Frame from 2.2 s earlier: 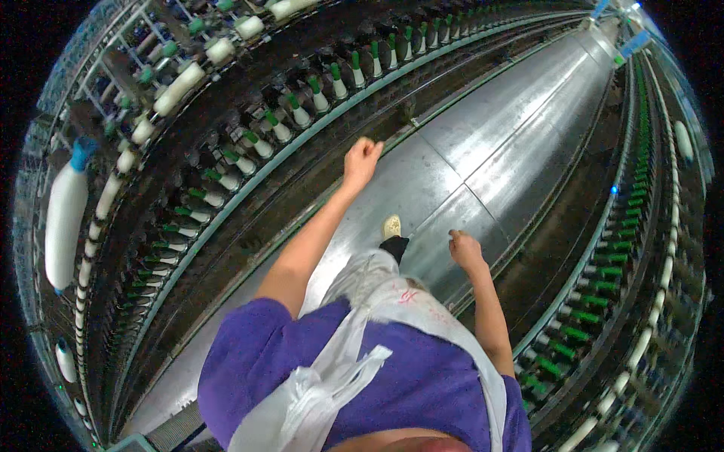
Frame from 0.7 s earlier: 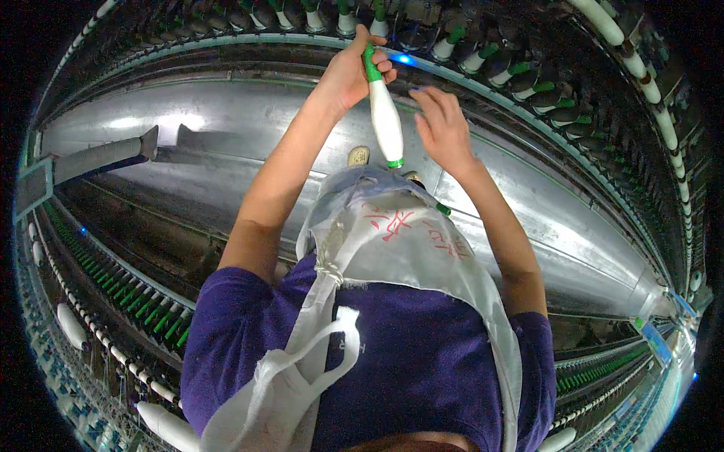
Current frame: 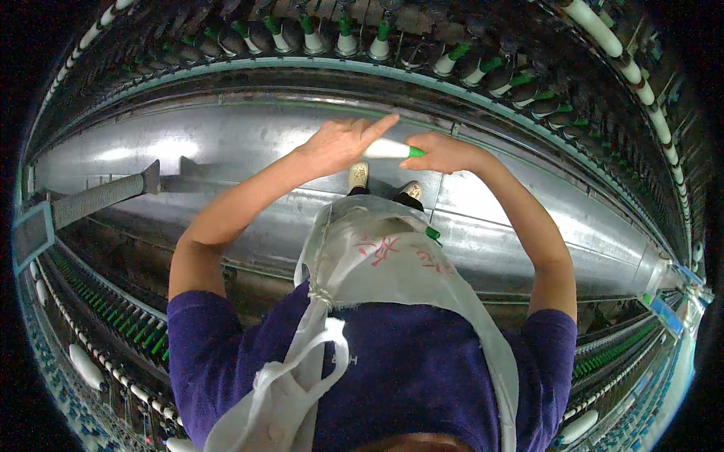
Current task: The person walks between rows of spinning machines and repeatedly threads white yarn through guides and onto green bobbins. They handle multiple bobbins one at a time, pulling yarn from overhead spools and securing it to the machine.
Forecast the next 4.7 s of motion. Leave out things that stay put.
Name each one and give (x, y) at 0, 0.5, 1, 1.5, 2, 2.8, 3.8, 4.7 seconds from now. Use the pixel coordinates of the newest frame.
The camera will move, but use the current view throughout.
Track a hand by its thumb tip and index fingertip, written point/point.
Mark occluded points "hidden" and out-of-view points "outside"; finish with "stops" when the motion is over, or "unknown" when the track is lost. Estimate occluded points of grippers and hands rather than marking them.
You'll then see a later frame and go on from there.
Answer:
green bobbin wound with white yarn: (382, 148) (371, 116) (364, 128) (389, 151) (340, 134) (318, 118) (275, 108) (221, 107)
left hand: (365, 146)/(393, 113) (376, 129)/(384, 84) (376, 139)/(384, 91) (359, 176)/(386, 143) (345, 161)/(384, 114) (322, 141)/(331, 106) (286, 112)/(287, 92) (210, 91)/(209, 92)
right hand: (402, 172)/(413, 163) (415, 108)/(413, 120) (413, 123)/(408, 105) (384, 176)/(392, 148) (422, 147)/(434, 165) (585, 156)/(579, 156) (487, 127)/(488, 126) (395, 79)/(418, 54)

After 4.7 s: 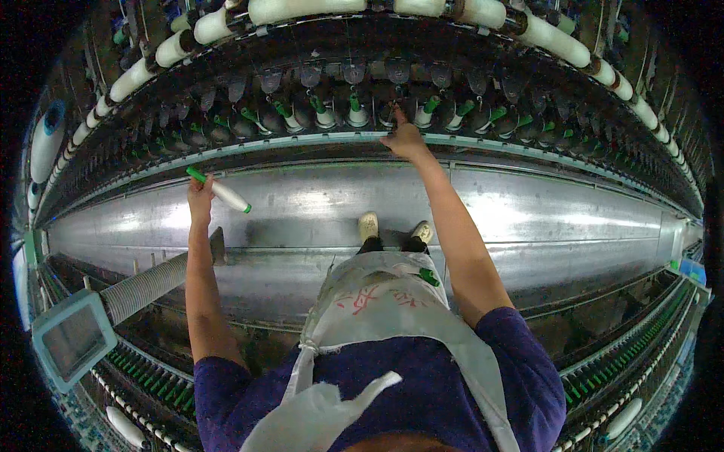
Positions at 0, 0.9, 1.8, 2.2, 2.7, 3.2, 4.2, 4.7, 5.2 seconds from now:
green bobbin wound with white yarn: (223, 192) (241, 183) (384, 102) (380, 105) (380, 105) (380, 105) hidden hidden hidden
green bobbin full of white yarn: hidden hidden hidden hidden hidden hidden (496, 322) (516, 334) (576, 343)
left hand: (209, 176)/(209, 177) (227, 164)/(227, 155) (392, 102)/(383, 95) (384, 169)/(377, 152) (374, 191)/(370, 184) (381, 216)/(381, 206) (530, 249)/(546, 240) (557, 287)/(566, 288) (573, 357)/(565, 355)
right hand: (380, 137)/(397, 105) (407, 142)/(408, 141) outside (444, 66)/(444, 72) outside outside (527, 302)/(533, 293) (509, 336)/(508, 336) (573, 347)/(572, 336)

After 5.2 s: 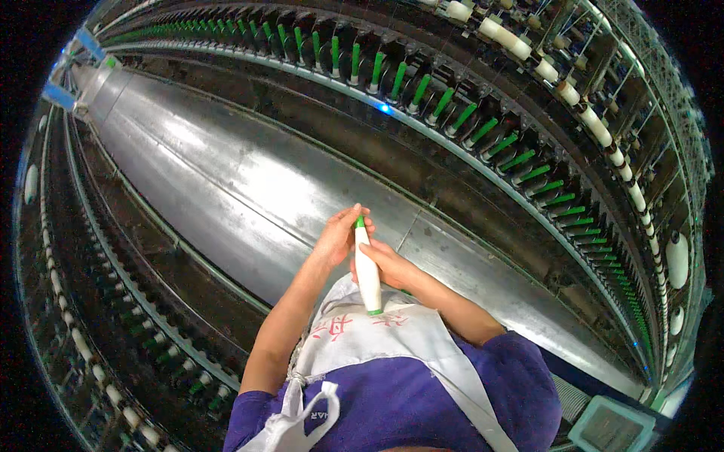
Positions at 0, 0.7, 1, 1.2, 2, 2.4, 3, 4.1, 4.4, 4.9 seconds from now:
green bobbin full of white yarn: (366, 269) (367, 174) (359, 98) (355, 93) (310, 103) (312, 111) (352, 111) (421, 244) stops
left hand: (356, 205)/(367, 213) (386, 145)/(387, 148) (357, 75)/(357, 76) (351, 69)/(353, 71) (311, 78)/(312, 81) (315, 86)/(317, 88) (352, 85)/(355, 86) (377, 124)/(380, 121) (379, 119)/(385, 115) (378, 103)/(376, 104)
right hand: (362, 242)/(353, 254) (412, 148)/(409, 155) (388, 249)/(384, 241) (398, 135)/(402, 130) (447, 27)/(451, 30) (443, 22)/(447, 29) (367, 240)/(370, 242) (439, 137)/(434, 138) (456, 148)/(449, 149) (455, 127)/(449, 125)

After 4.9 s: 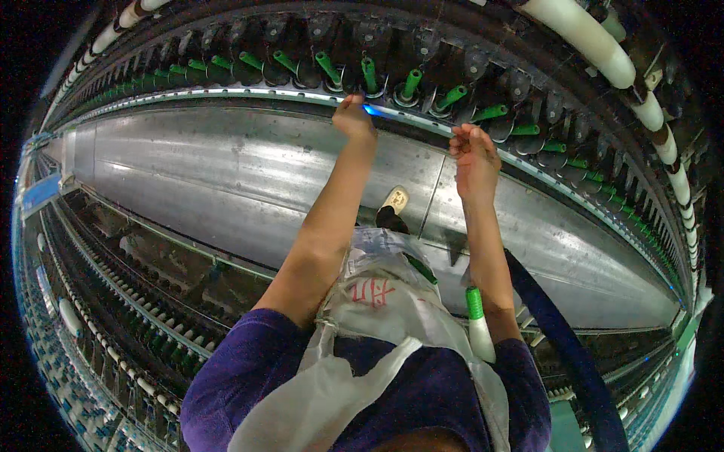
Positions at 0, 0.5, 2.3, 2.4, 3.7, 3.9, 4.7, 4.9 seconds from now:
nearly empty green bobbin tube: (369, 75) (369, 75) (377, 73) (377, 73) (290, 121) (312, 126) (214, 145) (195, 147)
left hand: (355, 91)/(353, 92) (364, 91)/(368, 98) (385, 86)/(372, 61) (386, 80)/(373, 55) (283, 93)/(273, 92) (296, 103)/(290, 100) (229, 143)/(230, 129) (197, 132)/(196, 133)
right hand: (476, 134)/(465, 130) (474, 160)/(465, 149) (358, 202)/(348, 183) (350, 208)/(335, 189) (328, 158)/(333, 156) (336, 159)/(341, 161) (406, 149)/(409, 147) (364, 124)/(376, 108)

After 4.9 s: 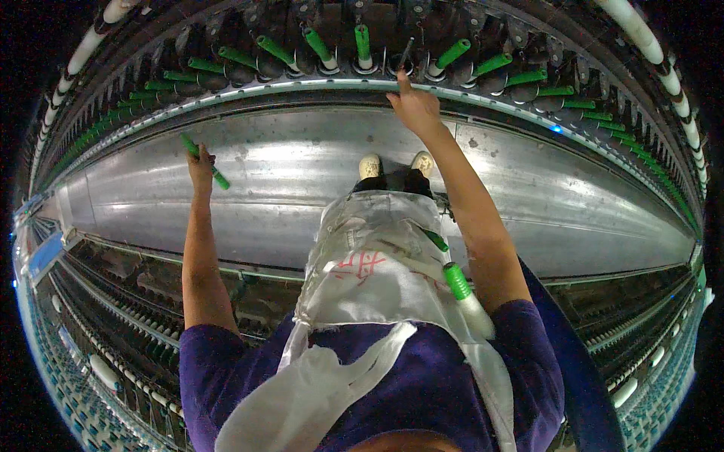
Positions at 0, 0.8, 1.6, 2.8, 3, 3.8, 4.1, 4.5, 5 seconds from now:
nearly empty green bobbin tube: (205, 160) (214, 140) (198, 155) (415, 30) (411, 44) (404, 49) (404, 49) (404, 49) hidden
left hand: (203, 144)/(202, 146) (212, 131)/(201, 124) (204, 150)/(200, 141) (424, 37)/(411, 23) (417, 50)/(406, 35) (308, 319)/(336, 322) (255, 135)/(269, 137) (287, 119)/(295, 108) (486, 154)/(485, 149)
right hand: (392, 103)/(400, 84) (402, 93)/(407, 71) (396, 91)/(407, 72) outside unknown

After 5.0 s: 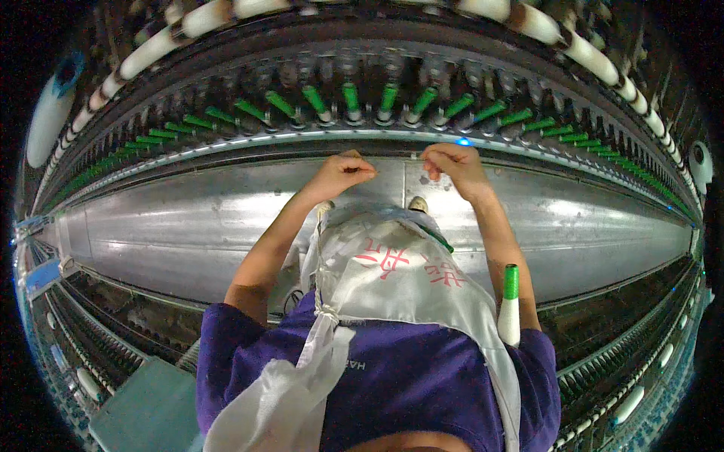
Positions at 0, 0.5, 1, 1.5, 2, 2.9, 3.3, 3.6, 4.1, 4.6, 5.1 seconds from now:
left hand: (369, 177)/(370, 173) (444, 176)/(442, 173) (461, 154)/(470, 144) (448, 139)/(445, 137) (450, 126)/(448, 129) (462, 135)/(459, 130) (490, 151)/(483, 140) (459, 135)/(457, 129) (458, 102)/(456, 97) (481, 147)/(479, 148) (478, 172)/(479, 171)
right hand: (425, 158)/(419, 161) (525, 175)/(518, 176) (542, 172)/(535, 173) (544, 157)/(538, 160) (552, 153)/(544, 150) (529, 157)/(525, 150) (520, 146)/(518, 143) (503, 128)/(504, 114) (522, 142)/(519, 134) (539, 67)/(532, 62) (537, 45)/(533, 39)

